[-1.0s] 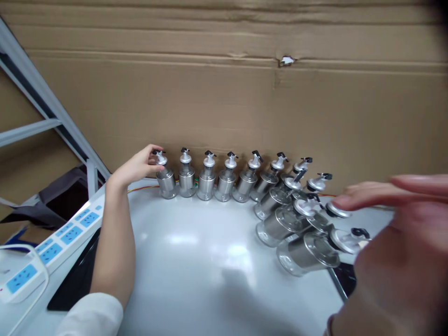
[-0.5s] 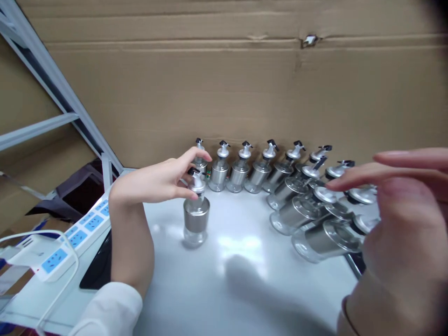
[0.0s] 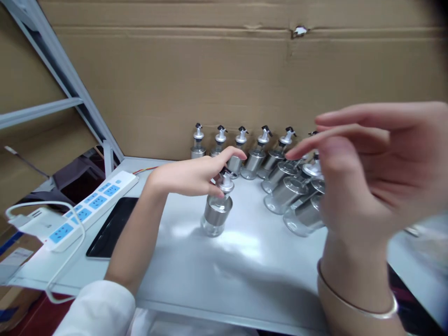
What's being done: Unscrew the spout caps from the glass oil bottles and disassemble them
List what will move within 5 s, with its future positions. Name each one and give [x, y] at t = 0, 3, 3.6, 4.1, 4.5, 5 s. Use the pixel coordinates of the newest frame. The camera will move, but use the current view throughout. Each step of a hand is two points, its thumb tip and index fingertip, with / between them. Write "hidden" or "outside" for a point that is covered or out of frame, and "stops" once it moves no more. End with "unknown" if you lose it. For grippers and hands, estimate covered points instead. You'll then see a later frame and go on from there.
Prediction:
glass oil bottle with steel sleeve: [217, 213] hidden outside outside outside outside
silver pour spout: [225, 182] [217, 213] [223, 214] stops
black spout lever: [225, 172] hidden [247, 246] [243, 197] [241, 214] [241, 214]
small black spout tip: hidden [215, 198] [226, 200] [222, 199] stops
left hand: [228, 194]/[248, 165] [217, 230]/[221, 217] [226, 230]/[224, 218] [225, 230]/[225, 218] [223, 231]/[224, 218] [223, 234]/[224, 219]

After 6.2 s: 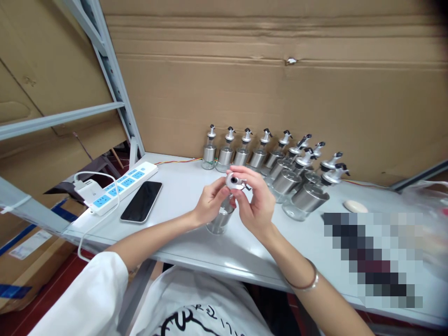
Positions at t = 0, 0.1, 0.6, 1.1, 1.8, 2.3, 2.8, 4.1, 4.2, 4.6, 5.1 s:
glass oil bottle with steel sleeve: [221, 218] [217, 207] [195, 160] [194, 153] stops
silver pour spout: [234, 181] [248, 172] [260, 167] [255, 171] [229, 194] [224, 199] [224, 194] [224, 198] stops
small black spout tip: [234, 179] [249, 163] hidden hidden [233, 187] [236, 189] [239, 191] [252, 200] stops
left hand: [227, 186]/[236, 187] [223, 178]/[231, 180] [198, 174]/[191, 158] [201, 181]/[200, 166] [234, 205]/[227, 190] [226, 187]/[221, 198] [231, 203]/[223, 196] [229, 209]/[226, 203] [229, 209]/[226, 203] [225, 207]/[219, 195] [231, 206]/[222, 191]
right hand: [237, 188]/[234, 178] [242, 181]/[243, 171] [260, 171]/[259, 168] [254, 174]/[254, 171] [231, 196]/[233, 193] [230, 197]/[227, 200] [238, 188]/[243, 199] [255, 201]/[252, 202] [255, 202]/[252, 201] [247, 194]/[243, 196] [227, 202]/[226, 203]

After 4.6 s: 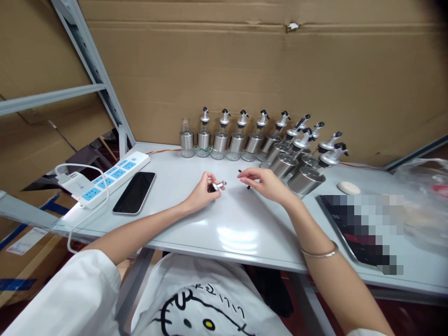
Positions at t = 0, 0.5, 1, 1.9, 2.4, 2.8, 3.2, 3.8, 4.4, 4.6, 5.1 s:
silver pour spout: [219, 185] [218, 186] [223, 181] [217, 180] [219, 185] [217, 174] [219, 175] [209, 186] [195, 189] stops
black round stopper: [211, 188] [211, 187] [219, 180] [213, 180] [214, 183] [212, 172] [202, 165] stops
left hand: [221, 194]/[214, 182] [226, 192]/[217, 178] [218, 178]/[214, 187] [212, 178]/[205, 184] [212, 180]/[207, 184] [210, 167]/[204, 176] [201, 168]/[202, 165] [198, 166]/[204, 159] [177, 156]/[174, 154] [169, 154]/[166, 153] [198, 134]/[192, 121]
right hand: [242, 180]/[238, 181] [222, 189]/[221, 190] [226, 179]/[228, 194] [219, 179]/[222, 192] [217, 181]/[228, 191] [218, 173]/[222, 185] [224, 176]/[219, 173] [213, 186]/[211, 185] [199, 189]/[198, 179] [204, 186]/[202, 176] [212, 176]/[209, 168]

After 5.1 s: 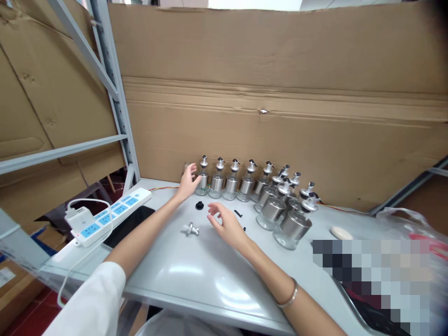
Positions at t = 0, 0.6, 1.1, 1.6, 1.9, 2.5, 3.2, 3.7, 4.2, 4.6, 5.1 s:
glass oil bottle with steel sleeve: [202, 181] [205, 176] [192, 236] [195, 254] [201, 257] [202, 263] [210, 262] [202, 185] stops
silver pour spout: [204, 162] [200, 151] [195, 201] [202, 222] [206, 225] [211, 230] [239, 209] [247, 201] [244, 204] [240, 207] [235, 210]
black round stopper: hidden hidden hidden hidden hidden hidden [235, 216] [245, 206] [241, 209] [238, 213] [227, 220]
black spout lever: [204, 157] [200, 145] [195, 191] [204, 214] [210, 217] [217, 225] hidden hidden hidden [242, 197] [236, 202]
left hand: [198, 176]/[194, 166] [204, 155]/[200, 151] [196, 208]/[195, 203] [204, 235]/[211, 222] [207, 233]/[219, 225] [206, 239]/[217, 236] [223, 249]/[224, 238] [204, 162]/[204, 163] [206, 165]/[205, 165] [206, 163]/[206, 163] [211, 191]/[211, 179]
right hand: [209, 216]/[207, 208] [212, 213]/[210, 207] [219, 208]/[214, 202] [203, 227]/[198, 213] [208, 229]/[199, 218] [205, 243]/[204, 221] [248, 195]/[244, 202] [254, 191]/[257, 196] [247, 195]/[250, 199] [242, 197]/[246, 201] [234, 204]/[238, 207]

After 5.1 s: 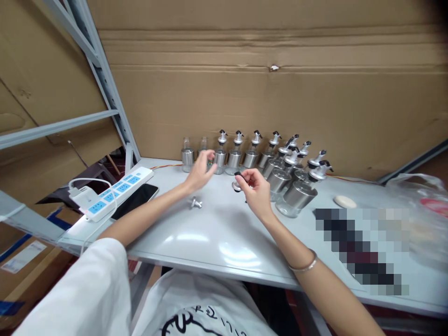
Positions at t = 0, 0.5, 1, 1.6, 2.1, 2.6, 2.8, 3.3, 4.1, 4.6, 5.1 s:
silver pour spout: [237, 184] [217, 198] [216, 202] [219, 211] [220, 213] [218, 211] [217, 211] [218, 213] [216, 204] stops
black round stopper: [229, 193] [220, 200] [210, 206] [213, 214] [212, 217] [210, 214] [209, 215] [211, 217] [208, 207] stops
black spout lever: [239, 175] [220, 188] [220, 194] [244, 182] [246, 188] [242, 187] stops
small black spout tip: hidden hidden hidden [225, 202] [224, 206] [224, 203] [225, 205] [224, 205] [249, 194] [252, 202] [249, 201]
left hand: [213, 166]/[212, 154] [219, 205]/[218, 196] [224, 210]/[215, 209] [223, 221]/[217, 215] [222, 223]/[218, 217] [219, 218]/[217, 213] [216, 217]/[218, 210] [219, 222]/[218, 214] [217, 213]/[216, 206] stops
right hand: [237, 178]/[241, 180] [218, 195]/[219, 186] [217, 201]/[215, 194] [248, 180]/[248, 181] [252, 188]/[246, 188] [249, 189]/[242, 180] [241, 185]/[238, 182] [222, 200]/[234, 212] [253, 196]/[252, 197] [257, 203]/[254, 203] [253, 204]/[250, 203]

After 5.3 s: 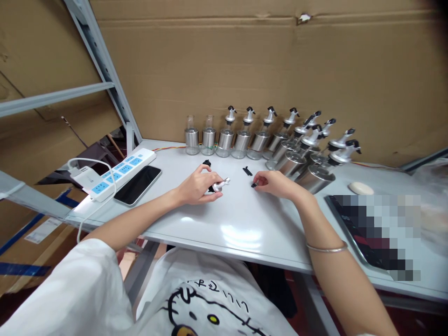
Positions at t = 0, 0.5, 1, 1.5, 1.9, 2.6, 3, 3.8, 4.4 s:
silver pour spout: [221, 185] [221, 185] [222, 185] [223, 188] [228, 185] [219, 180] [236, 164] [222, 181] [208, 182]
black round stopper: [211, 189] [212, 189] [213, 188] [218, 188] [223, 184] [214, 178] [198, 161] [201, 165] [199, 164]
left hand: [221, 193]/[221, 186] [221, 194]/[221, 187] [223, 194]/[222, 186] [226, 199]/[220, 184] [221, 192]/[224, 184] [214, 173]/[209, 180] [199, 160]/[191, 163] [200, 169]/[200, 163] [207, 204]/[214, 178]
right hand: [258, 188]/[255, 185] [259, 185]/[255, 186] [256, 171]/[255, 179] [223, 188]/[228, 195] [229, 184]/[231, 200] [216, 184]/[224, 191] [240, 169]/[234, 166] [227, 183]/[227, 183] [213, 192]/[207, 186]

